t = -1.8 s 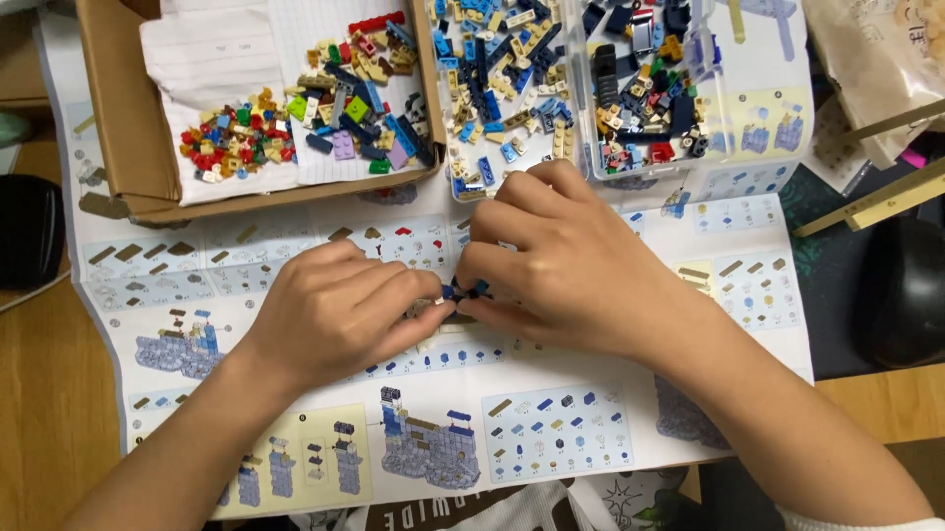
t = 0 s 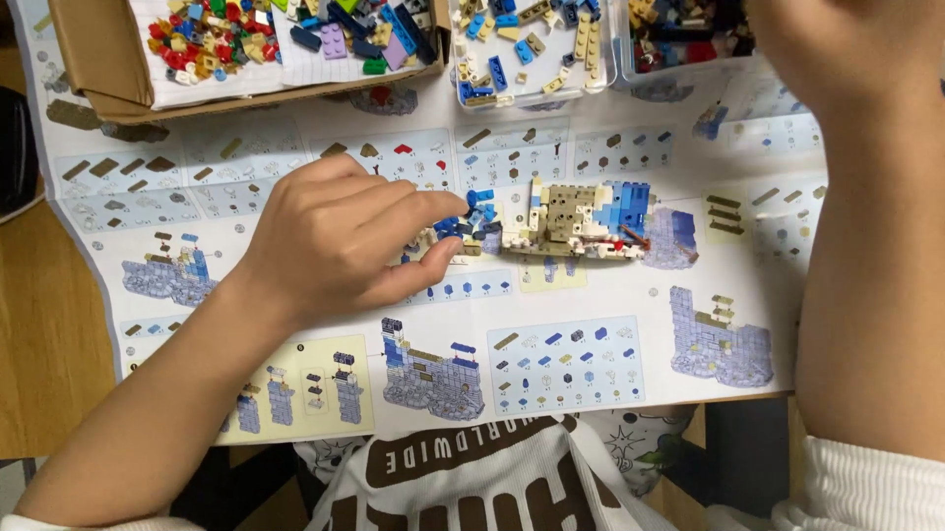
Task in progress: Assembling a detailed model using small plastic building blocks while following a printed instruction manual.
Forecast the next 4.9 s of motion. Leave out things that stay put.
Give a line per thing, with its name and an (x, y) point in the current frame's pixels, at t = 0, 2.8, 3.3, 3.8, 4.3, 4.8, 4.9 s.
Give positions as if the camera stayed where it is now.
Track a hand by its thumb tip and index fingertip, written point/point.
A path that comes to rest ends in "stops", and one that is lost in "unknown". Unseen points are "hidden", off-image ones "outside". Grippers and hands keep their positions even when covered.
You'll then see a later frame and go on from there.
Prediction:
left hand: (456, 233)/(460, 213) (458, 228)/(446, 230) (458, 233)/(448, 232) (456, 240)/(451, 232) (454, 223)/(450, 218) (450, 216)/(442, 218) (450, 217)/(442, 220)

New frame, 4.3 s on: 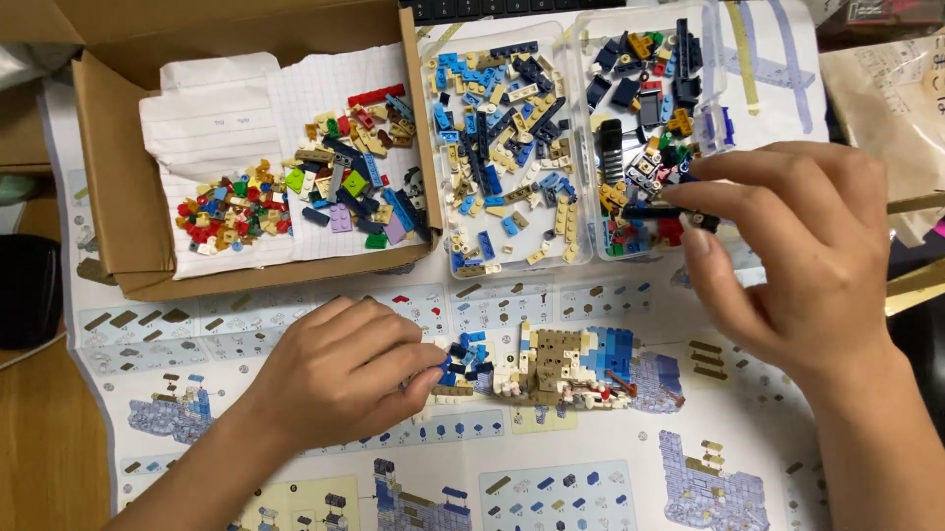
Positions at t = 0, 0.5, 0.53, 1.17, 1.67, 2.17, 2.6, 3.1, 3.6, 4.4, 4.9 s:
left hand: (438, 367)/(435, 361) (434, 363)/(426, 364) (435, 363)/(427, 365) (449, 400)/(449, 365) (445, 393)/(449, 363) (446, 393)/(448, 363) (447, 396)/(448, 365) (449, 385)/(445, 369) (444, 379)/(444, 365) (449, 400)/(472, 351) (444, 379)/(474, 349)
right hand: (697, 221)/(677, 194) (621, 254)/(627, 178) (623, 253)/(631, 176) (624, 276)/(641, 180) (658, 295)/(665, 241) (659, 282)/(652, 233) (669, 190)/(682, 188) unknown

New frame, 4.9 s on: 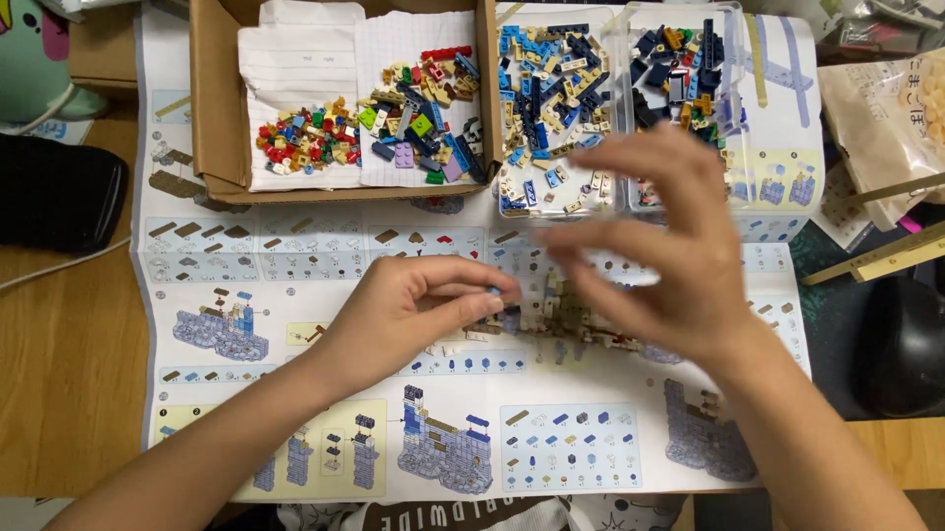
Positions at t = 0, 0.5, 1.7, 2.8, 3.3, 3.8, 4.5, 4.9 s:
tiny white brick: hidden hidden hidden hidden hidden (496, 231) (503, 304) hidden
left hand: (492, 304)/(518, 282) (481, 297)/(498, 283) (498, 303)/(504, 246) (505, 311)/(456, 306) (507, 308)/(466, 302) (484, 284)/(486, 219) (494, 305)/(508, 292) (505, 312)/(497, 307)
right hand: (547, 245)/(549, 240) (579, 156)/(592, 139) (517, 258)/(527, 253) (533, 146)/(537, 136) unknown

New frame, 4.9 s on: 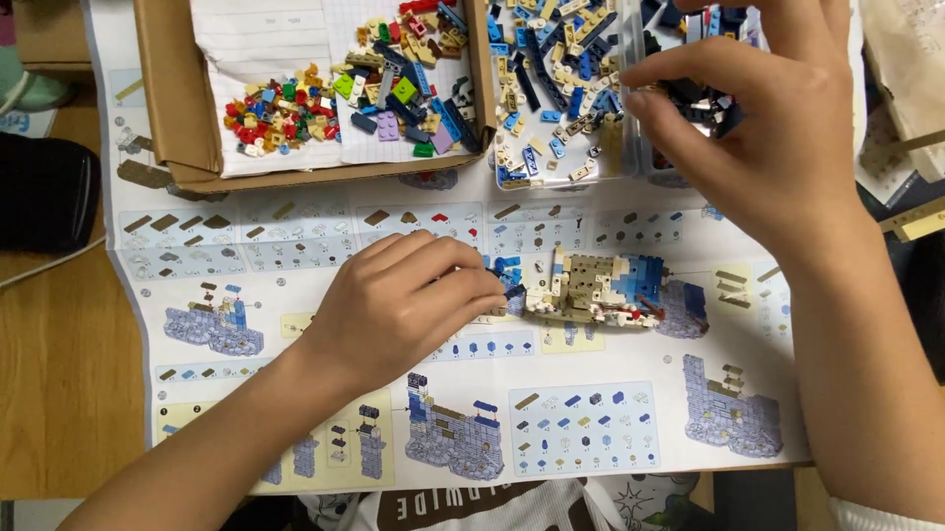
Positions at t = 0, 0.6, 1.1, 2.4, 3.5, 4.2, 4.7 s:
tiny cream brick: hidden hidden hidden (496, 108) (457, 242) stops
left hand: (504, 295)/(495, 290) (485, 283)/(494, 278) (482, 287)/(494, 280) (484, 281)/(490, 280) (406, 220)/(504, 211) (400, 214)/(501, 209) (398, 212)/(502, 208)
right hand: (634, 82)/(637, 70) (582, 165)/(577, 142) (553, 104)/(543, 97) (488, 94)/(510, 84) (581, 147)/(570, 142) (577, 173)/(559, 166) (556, 174)/(553, 158)

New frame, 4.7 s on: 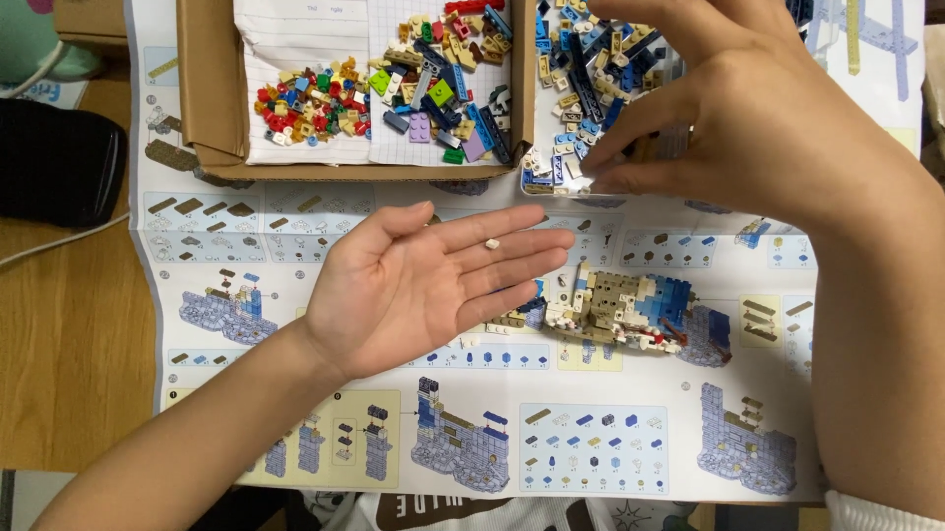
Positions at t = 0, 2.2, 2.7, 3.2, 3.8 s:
left hand: (436, 208)/(540, 212) (461, 258)/(522, 233) (473, 258)/(538, 240) (472, 253)/(539, 251) (489, 265)/(527, 266)

